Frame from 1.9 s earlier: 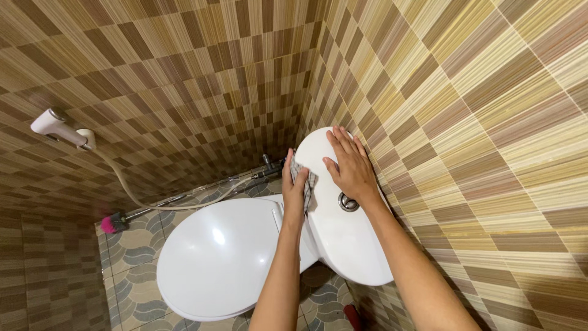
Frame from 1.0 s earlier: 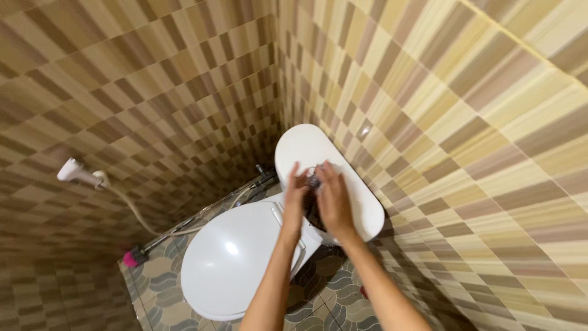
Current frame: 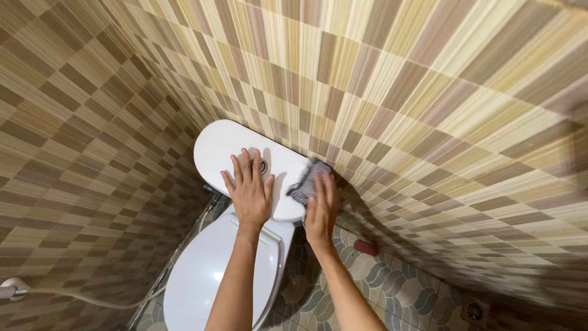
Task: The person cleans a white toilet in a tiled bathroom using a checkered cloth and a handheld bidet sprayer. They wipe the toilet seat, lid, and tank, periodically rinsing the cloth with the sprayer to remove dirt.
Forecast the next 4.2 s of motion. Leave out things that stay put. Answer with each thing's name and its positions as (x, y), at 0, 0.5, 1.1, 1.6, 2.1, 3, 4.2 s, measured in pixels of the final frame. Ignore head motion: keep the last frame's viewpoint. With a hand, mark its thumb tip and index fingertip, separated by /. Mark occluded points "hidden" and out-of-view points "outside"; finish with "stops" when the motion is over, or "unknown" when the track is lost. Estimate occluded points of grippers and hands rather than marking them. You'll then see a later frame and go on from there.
checkered cloth: (310, 182) (318, 217) (324, 212) (322, 214) (322, 223) (305, 233) (289, 196)
left hand: (272, 176)/(256, 153) (273, 174)/(259, 150) (273, 178)/(262, 152) (273, 179)/(263, 152) (275, 179)/(266, 151) (274, 181)/(268, 154) (268, 183)/(251, 155)
right hand: (313, 195)/(318, 177) (325, 208)/(319, 203) (323, 219)/(323, 211) (335, 204)/(327, 195) (319, 224)/(319, 213) (304, 230)/(302, 224) (278, 229)/(281, 198)

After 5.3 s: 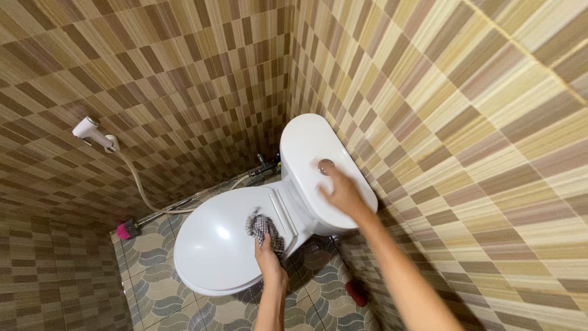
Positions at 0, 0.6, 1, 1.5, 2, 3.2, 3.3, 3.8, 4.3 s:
checkered cloth: (265, 230) (291, 202) (290, 199) (275, 169) (303, 159) (300, 130) (303, 129) (286, 127) (287, 210)
left hand: (268, 233)/(266, 228) (291, 209)/(302, 202) (284, 204)/(295, 199) (272, 170)/(283, 167) (313, 175)/(308, 161) (309, 147)/(309, 131) (306, 144)/(308, 128) (278, 139)/(288, 135) (285, 215)/(292, 208)
right hand: (314, 188)/(313, 164) (317, 167)/(325, 143) (317, 169)/(325, 145) (317, 172)/(325, 146) (321, 172)/(327, 147) (326, 174)/(328, 146) (326, 173)/(329, 146) (327, 174)/(330, 148) (331, 174)/(337, 146)

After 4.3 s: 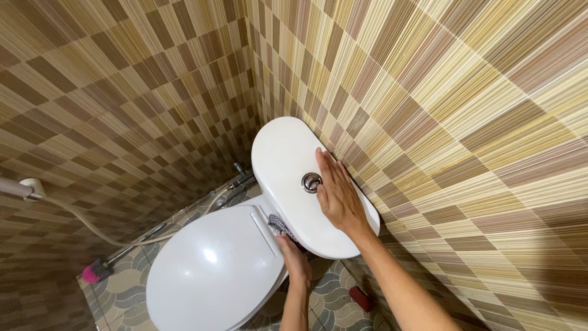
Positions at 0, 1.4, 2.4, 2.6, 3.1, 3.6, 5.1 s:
checkered cloth: (279, 226) (269, 168) (277, 280) (270, 273) (249, 250) (212, 190) (270, 111)
white handheld bidet sprayer: (11, 188) (11, 188) (11, 188) (11, 188) (11, 188) (49, 197) (215, 120)
left hand: (277, 234)/(285, 222) (293, 186)/(281, 161) (246, 268)/(257, 252) (233, 260)/(239, 255) (134, 257)/(129, 246) (84, 198)/(79, 194) (235, 133)/(230, 131)
right hand: (321, 185)/(322, 151) (325, 184)/(324, 150) (284, 295)/(281, 262) (287, 269)/(287, 251) (243, 243)/(242, 235) (220, 173)/(218, 173) (268, 108)/(271, 106)

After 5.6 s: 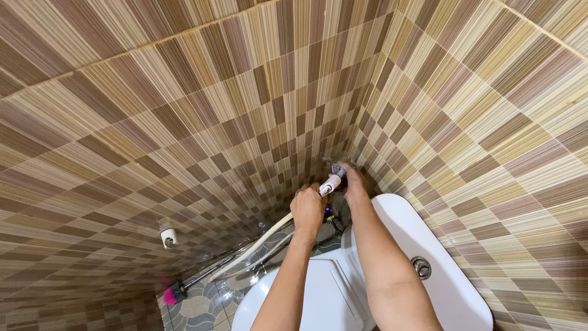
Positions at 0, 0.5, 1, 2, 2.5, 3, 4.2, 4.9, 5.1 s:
checkered cloth: (338, 172) (337, 175) (337, 159) (336, 159) (371, 296) hidden outside hidden hidden
white handheld bidet sprayer: (326, 187) (314, 190) (196, 218) (155, 224) outside stops
left hand: (324, 195)/(319, 192) (318, 195)/(309, 189) (217, 223)/(205, 213) (180, 229)/(150, 224) outside outside outside outside outside
right hand: (344, 163)/(341, 163) (341, 162)/(335, 166) (333, 144)/(332, 154) (341, 155)/(333, 154) (370, 313)/(360, 295) outside outside outside outside

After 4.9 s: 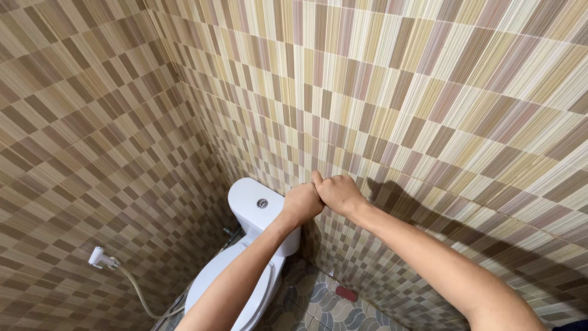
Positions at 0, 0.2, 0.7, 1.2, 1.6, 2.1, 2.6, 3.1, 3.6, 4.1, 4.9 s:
checkered cloth: hidden hidden hidden (314, 208) (306, 214) (311, 234) (292, 245) (279, 216) (267, 191) (262, 176) (281, 208)
left hand: (321, 199)/(316, 200) (324, 196)/(322, 195) (324, 214)/(317, 210) (301, 207)/(299, 206) (292, 215)/(291, 209) (307, 244)/(304, 235) (272, 251)/(274, 244) (270, 220)/(265, 207) (271, 206)/(265, 192) (264, 185)/(260, 174) (294, 224)/(280, 213)
right hand: (324, 183)/(322, 179) (317, 178)/(320, 182) (311, 180)/(319, 189) (312, 226)/(315, 199) (311, 209)/(315, 208) (308, 209)/(311, 211) (312, 230)/(310, 224) (293, 207)/(290, 196) (274, 210)/(274, 191) (267, 191)/(264, 176) (295, 221)/(289, 204)

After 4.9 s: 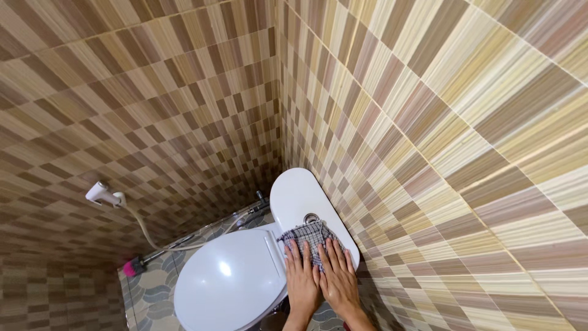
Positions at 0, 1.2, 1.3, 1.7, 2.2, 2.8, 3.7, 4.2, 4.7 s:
checkered cloth: (309, 239) (282, 182) (274, 186) (274, 239) (298, 249) (264, 208) (264, 214) (289, 244) (284, 190)
left hand: (315, 265)/(304, 242) (278, 188)/(278, 180) (274, 197)/(271, 188) (279, 258)/(277, 244) (314, 267)/(295, 246) (262, 224)/(267, 212) (264, 231)/(270, 217) (294, 239)/(269, 232) (288, 180)/(289, 174)
right hand: (320, 268)/(323, 243) (275, 185)/(274, 173) (272, 194)/(270, 179) (278, 260)/(274, 236) (318, 265)/(319, 241) (271, 233)/(263, 211) (272, 236)/(262, 211) (298, 208)/(288, 190) (286, 196)/(290, 171)

